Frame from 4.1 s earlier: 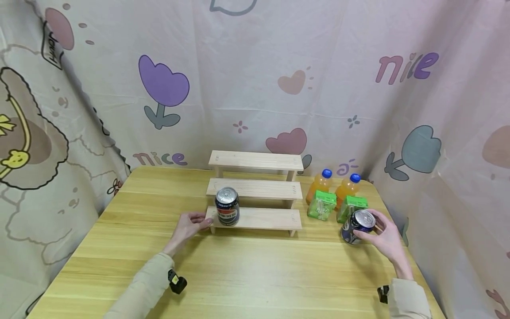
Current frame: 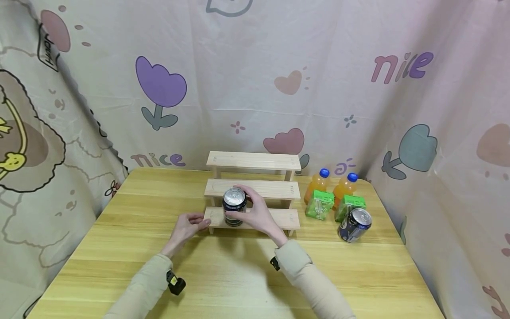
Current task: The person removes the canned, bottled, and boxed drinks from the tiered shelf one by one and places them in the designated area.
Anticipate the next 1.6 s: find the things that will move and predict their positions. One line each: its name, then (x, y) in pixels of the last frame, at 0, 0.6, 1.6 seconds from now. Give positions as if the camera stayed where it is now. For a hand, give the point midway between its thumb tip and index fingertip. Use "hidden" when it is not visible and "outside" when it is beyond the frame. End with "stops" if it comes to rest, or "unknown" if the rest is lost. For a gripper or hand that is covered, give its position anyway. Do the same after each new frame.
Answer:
dark drink can with red label: (234, 206) (277, 206) (322, 217)
right hand: (224, 201) (269, 202) (317, 213)

